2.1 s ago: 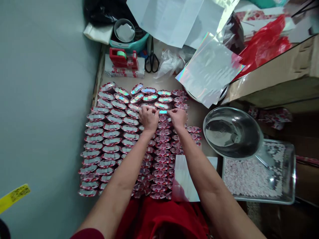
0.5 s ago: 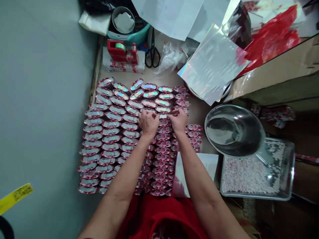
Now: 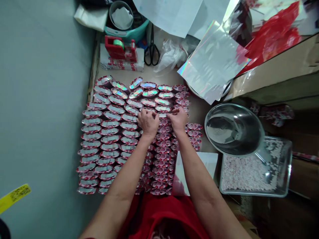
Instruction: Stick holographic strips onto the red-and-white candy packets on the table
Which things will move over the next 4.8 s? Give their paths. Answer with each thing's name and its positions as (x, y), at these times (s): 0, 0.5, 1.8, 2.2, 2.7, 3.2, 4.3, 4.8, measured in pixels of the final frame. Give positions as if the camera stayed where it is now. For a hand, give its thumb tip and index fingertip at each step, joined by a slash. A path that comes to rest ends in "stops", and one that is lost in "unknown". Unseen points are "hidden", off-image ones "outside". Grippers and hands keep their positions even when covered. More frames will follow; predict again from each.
holographic strip: hidden hidden hidden (215, 170) (190, 152) (166, 124) (165, 122) (164, 122)
holographic strip: hidden hidden hidden (223, 190) (201, 167) (172, 135) (172, 130) (167, 136)
left hand: (157, 115)/(156, 116) (156, 114)/(152, 112) (195, 157)/(196, 158) (200, 152)/(199, 155) (187, 151)/(184, 150) (163, 125)/(162, 127) (162, 123)/(160, 126) (165, 138)/(163, 140)
right hand: (168, 114)/(172, 111) (170, 114)/(173, 112) (203, 173)/(200, 166) (227, 180)/(222, 177) (201, 159)/(200, 158) (174, 124)/(173, 126) (170, 119)/(177, 123) (169, 130)/(174, 129)

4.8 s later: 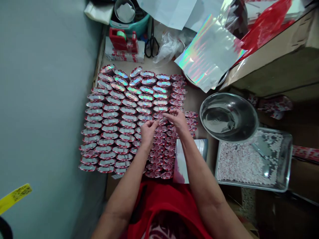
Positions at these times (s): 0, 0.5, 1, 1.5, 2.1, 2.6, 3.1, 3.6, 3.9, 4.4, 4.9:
holographic sticker sheet: (190, 161) (190, 161) (190, 161) (187, 158) (188, 161) (187, 164) (198, 161) stops
holographic strip: hidden hidden hidden hidden hidden hidden (223, 161) (185, 144) (167, 133) (159, 122) (159, 122)
holographic strip: hidden hidden hidden hidden hidden hidden (240, 182) (198, 156) hidden hidden hidden
left hand: (160, 120)/(158, 123) (155, 114)/(153, 116) (155, 114)/(149, 112) (179, 133)/(177, 133) (204, 143)/(201, 145) (203, 146)/(199, 148) (207, 140)/(205, 140) (182, 141)/(178, 142) (163, 131)/(162, 133) (153, 122)/(153, 122) (154, 122)/(151, 122)
right hand: (163, 113)/(169, 114) (165, 114)/(168, 111) (166, 113)/(173, 109) (194, 139)/(192, 138) (210, 147)/(208, 141) (205, 156)/(203, 146) (230, 165)/(226, 165) (192, 144)/(191, 145) (173, 131)/(173, 133) (164, 120)/(164, 122) (164, 120)/(169, 121)

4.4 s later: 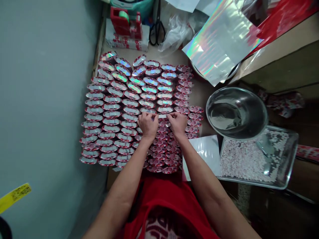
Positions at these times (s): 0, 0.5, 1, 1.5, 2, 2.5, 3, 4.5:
holographic strip: hidden hidden (166, 123) (164, 129) (164, 123) stops
left hand: (156, 115)/(156, 116) (157, 115)/(154, 115) (161, 124)/(160, 125) (160, 128)/(157, 130) (158, 122)/(157, 123) (157, 122)/(156, 124) (157, 121)/(150, 118) (218, 146)/(217, 146)
right hand: (168, 114)/(168, 116) (167, 114)/(173, 115) (168, 113)/(175, 116) (168, 127)/(174, 126) (169, 122)/(174, 119) (169, 121)/(173, 116) (170, 120)/(172, 119) (232, 163)/(229, 161)

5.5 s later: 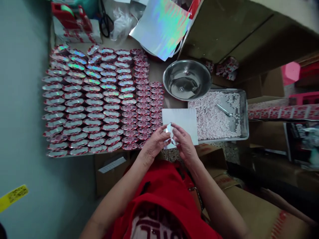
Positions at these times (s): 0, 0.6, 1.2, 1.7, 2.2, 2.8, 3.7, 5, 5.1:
holographic strip: (169, 131) (175, 144) (159, 143) (153, 139) (136, 125) (128, 108) stops
holographic strip: (172, 141) (175, 153) hidden hidden hidden hidden hidden (129, 116) (129, 116)
left hand: (171, 133)/(169, 126) (171, 137)/(172, 140) (156, 137)/(155, 139) (147, 136)/(153, 141) (128, 122)/(131, 127) (123, 109)/(122, 110) (124, 109)/(115, 107) (124, 116)/(122, 118) (124, 115)/(123, 117)
right hand: (173, 129)/(170, 124) (181, 141)/(173, 136) (163, 145)/(166, 134) (155, 138)/(156, 141) (139, 124)/(143, 127) (133, 107)/(135, 110) (135, 108)/(141, 106) (134, 114)/(139, 112) (134, 113)/(139, 111)

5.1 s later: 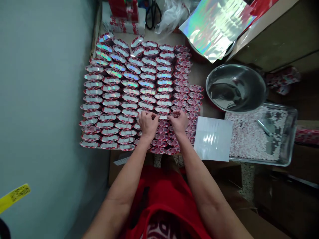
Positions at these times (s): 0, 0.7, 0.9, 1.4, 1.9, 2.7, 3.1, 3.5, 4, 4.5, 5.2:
holographic sticker sheet: (213, 139) (213, 139) (213, 139) (215, 138) (229, 153) (236, 160) (242, 163) (235, 154) (245, 145) (239, 145) (239, 148)
left hand: (158, 116)/(156, 117) (157, 114)/(149, 111) (160, 115)/(155, 113) (203, 129)/(199, 127) (217, 144)/(207, 137) (230, 148)/(227, 146) (243, 147)/(239, 146) (237, 139)/(221, 138) (236, 132)/(226, 136) (229, 131)/(224, 135) (230, 136)/(223, 139)
right hand: (169, 116)/(173, 114) (169, 114)/(174, 113) (184, 119)/(184, 118) (235, 134)/(234, 135) (256, 149)/(247, 142) (257, 159)/(253, 157) (250, 153)/(244, 152) (256, 144)/(253, 147) (232, 136)/(228, 129) (222, 144)/(218, 135) (223, 139)/(219, 137)

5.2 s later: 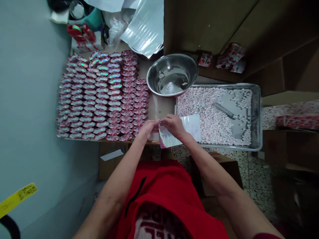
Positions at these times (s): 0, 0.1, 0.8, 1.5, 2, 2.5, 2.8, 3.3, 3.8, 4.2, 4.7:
holographic strip: hidden hidden (161, 125) (165, 128) (154, 128) (139, 139) (134, 140) (135, 142) (131, 137) (123, 136) (107, 129)
holographic strip: hidden hidden hidden (165, 135) (153, 136) (140, 146) (134, 147) (141, 149) (136, 148) (125, 145) (109, 138)
left hand: (163, 119)/(161, 123) (162, 118)/(161, 123) (163, 120)/(161, 125) (163, 111)/(162, 115) (150, 128)/(154, 128) (139, 138)/(140, 137) (135, 138)/(136, 138) (134, 142)/(135, 139) (131, 139)/(134, 138) (123, 137)/(119, 128) (105, 132)/(109, 128)
right hand: (162, 123)/(161, 122) (162, 122)/(161, 123) (164, 126)/(162, 124) (168, 128)/(168, 130) (155, 129)/(157, 130) (138, 138)/(140, 141) (130, 143)/(134, 140) (131, 145)/(138, 142) (128, 140)/(133, 139) (119, 135)/(125, 137) (104, 128)/(112, 130)

